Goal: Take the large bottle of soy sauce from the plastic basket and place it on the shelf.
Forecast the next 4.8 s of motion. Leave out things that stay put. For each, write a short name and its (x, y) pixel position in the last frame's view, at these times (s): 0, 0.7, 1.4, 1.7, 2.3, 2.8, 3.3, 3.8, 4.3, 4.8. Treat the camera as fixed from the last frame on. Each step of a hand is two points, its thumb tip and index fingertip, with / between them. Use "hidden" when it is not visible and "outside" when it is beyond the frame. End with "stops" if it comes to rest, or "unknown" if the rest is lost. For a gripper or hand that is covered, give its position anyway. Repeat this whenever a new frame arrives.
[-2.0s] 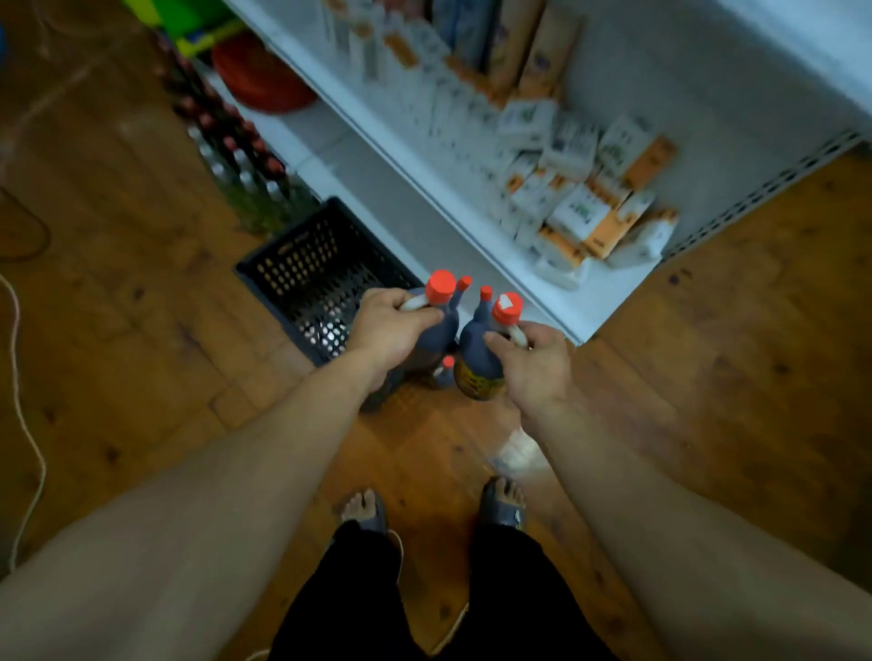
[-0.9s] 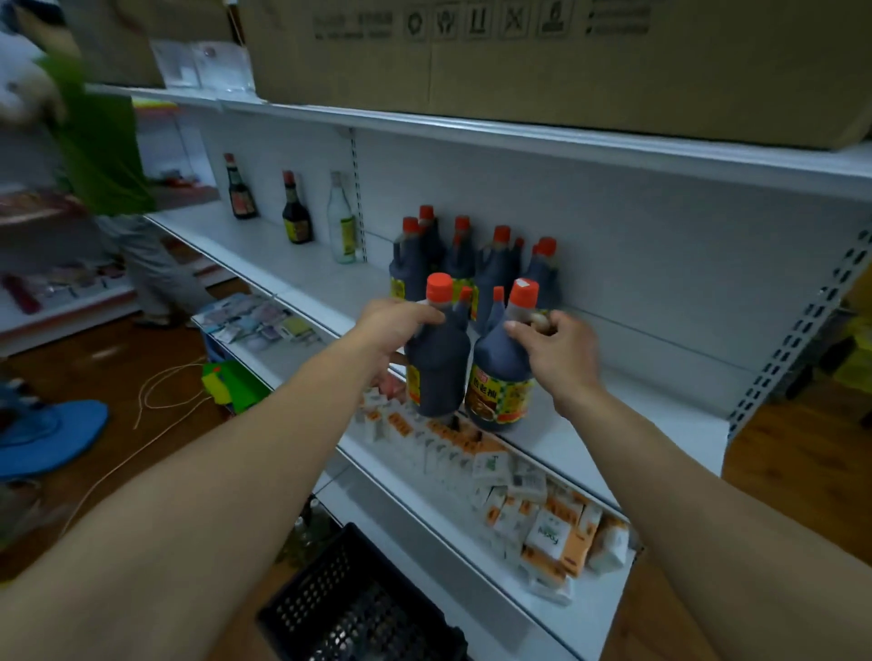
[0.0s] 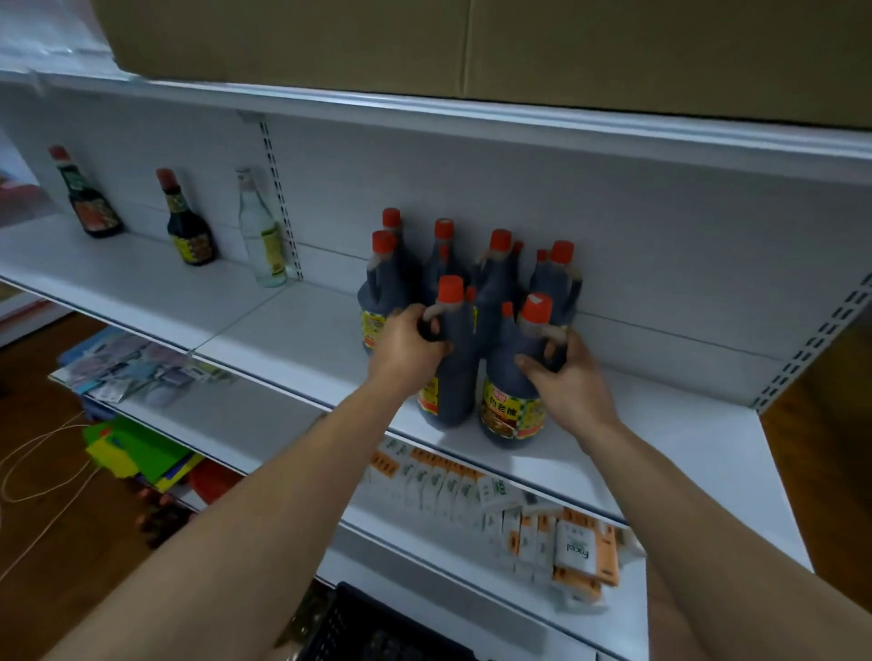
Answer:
large soy sauce jug with red cap: (448, 361) (442, 339) (434, 322) (436, 317) (433, 315) stops
large soy sauce jug with red cap: (516, 377) (495, 347) (485, 330) (486, 331) (486, 329) (490, 333) (493, 326) stops
left hand: (447, 347)/(432, 335) (438, 322)/(423, 313) (431, 311)/(418, 307) (435, 305)/(421, 304) (434, 320)/(405, 310) (431, 362)/(417, 365) (491, 538)/(482, 540) outside outside outside
right hand: (520, 354)/(533, 336) (494, 324)/(519, 330) (483, 309)/(509, 313) (482, 308)/(509, 314) (483, 308)/(508, 315) (501, 329)/(515, 314) (514, 469)/(516, 454) (527, 641)/(524, 626) outside outside

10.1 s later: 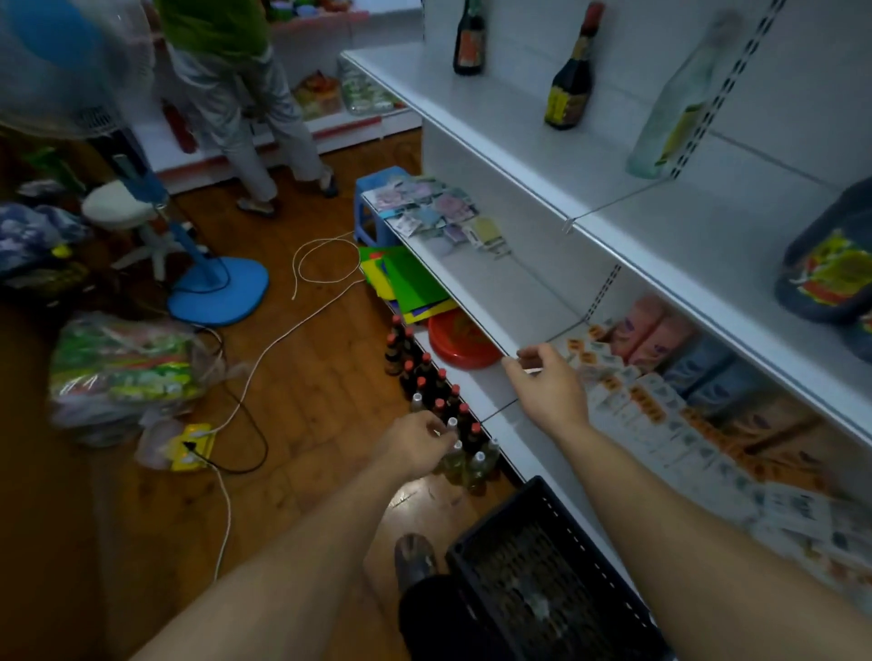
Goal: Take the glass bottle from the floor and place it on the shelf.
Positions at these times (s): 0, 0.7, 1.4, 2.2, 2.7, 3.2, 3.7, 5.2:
clear glass bottle with white cap: hidden (440, 391) (435, 440) (429, 421) (454, 329) (516, 196) (607, 148) (638, 146)
clear glass bottle with white cap: hidden (457, 397) (452, 443) (452, 428) (476, 340) (553, 221) (658, 177) (717, 190)
left hand: (459, 429)/(448, 426) (446, 400)/(438, 401) (430, 440)/(438, 430) (428, 417)/(436, 409) (461, 300)/(470, 293) (526, 102)/(529, 96) (637, 16)/(644, 23) (673, 48)/(661, 62)
right hand: (504, 354)/(515, 353) (477, 365)/(484, 369) (448, 439)/(461, 440) (452, 419)/(459, 416) (481, 311)/(489, 310) (569, 124)/(571, 141) (686, 57)/(685, 70) (721, 80)/(758, 94)

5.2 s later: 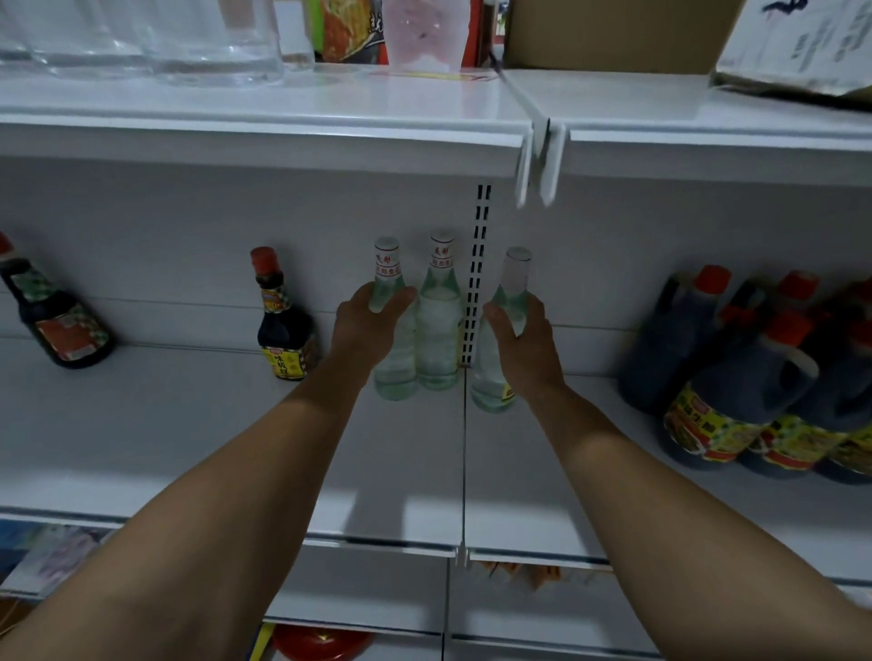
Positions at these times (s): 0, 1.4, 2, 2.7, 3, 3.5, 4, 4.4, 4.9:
clear glass bottle with white cap: (394, 331) (400, 316) (398, 285) stops
clear glass bottle with white cap: (497, 341) (489, 323) stops
left hand: (412, 286)/(397, 290) (409, 326)/(391, 324) (433, 490)/(427, 500) outside outside outside outside outside outside
right hand: (490, 302)/(517, 290) (492, 303)/(516, 303) (463, 392)/(477, 389) outside outside outside outside outside outside

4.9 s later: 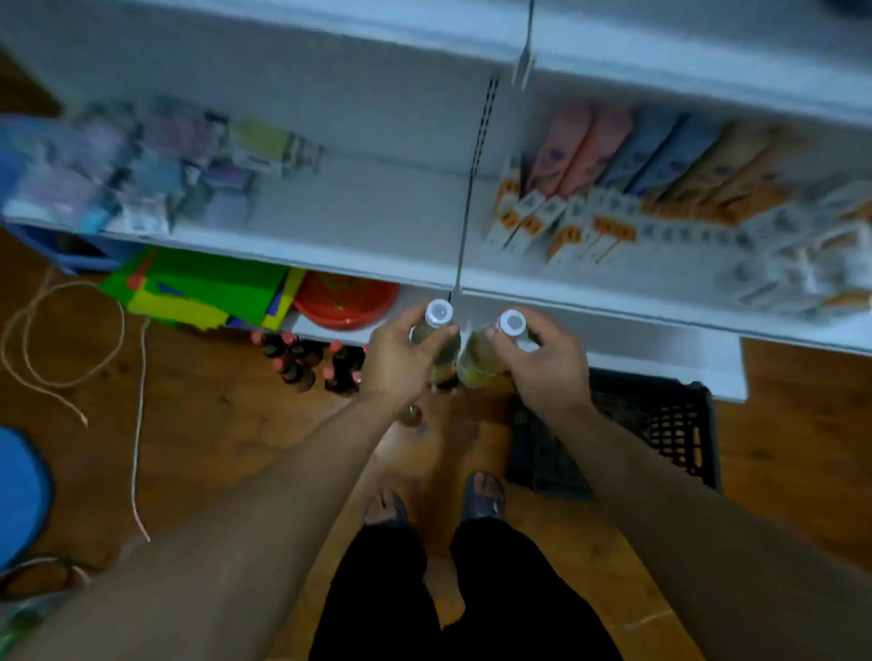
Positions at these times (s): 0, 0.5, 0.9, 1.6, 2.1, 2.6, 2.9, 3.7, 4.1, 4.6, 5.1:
clear glass bottle with white cap: (439, 346) (396, 54) outside outside outside outside outside outside outside outside outside
clear glass bottle with white cap: (485, 353) outside outside outside outside outside outside outside outside outside outside
left hand: (453, 327)/(449, 308) outside unknown
right hand: (490, 330)/(493, 318) outside unknown

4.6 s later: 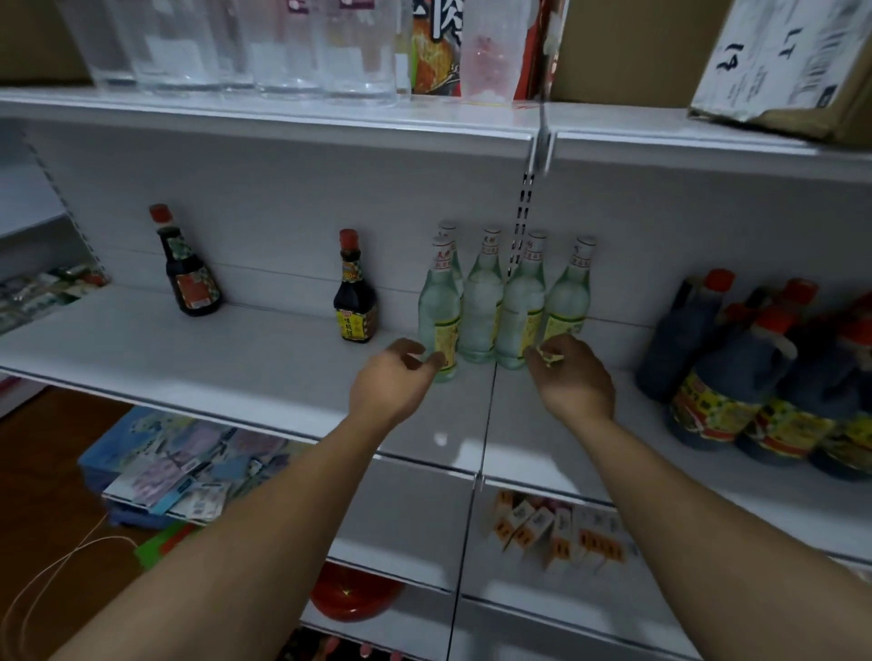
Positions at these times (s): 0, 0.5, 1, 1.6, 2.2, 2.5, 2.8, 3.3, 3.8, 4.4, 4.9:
clear glass bottle with white cap: hidden outside outside outside outside outside outside outside (336, 607) (370, 418) (467, 366)
clear glass bottle with white cap: hidden outside outside outside outside outside outside outside outside (382, 526) (515, 395)
left hand: (441, 347)/(423, 347) (406, 556)/(386, 551) outside outside outside outside outside outside (368, 537)/(375, 529) (400, 322)/(395, 330) (487, 298)/(495, 290)
right hand: (529, 345)/(540, 348) (432, 498)/(447, 485) outside/(446, 641) outside outside outside outside outside (429, 555)/(443, 544) (474, 352)/(488, 360) (527, 304)/(540, 305)

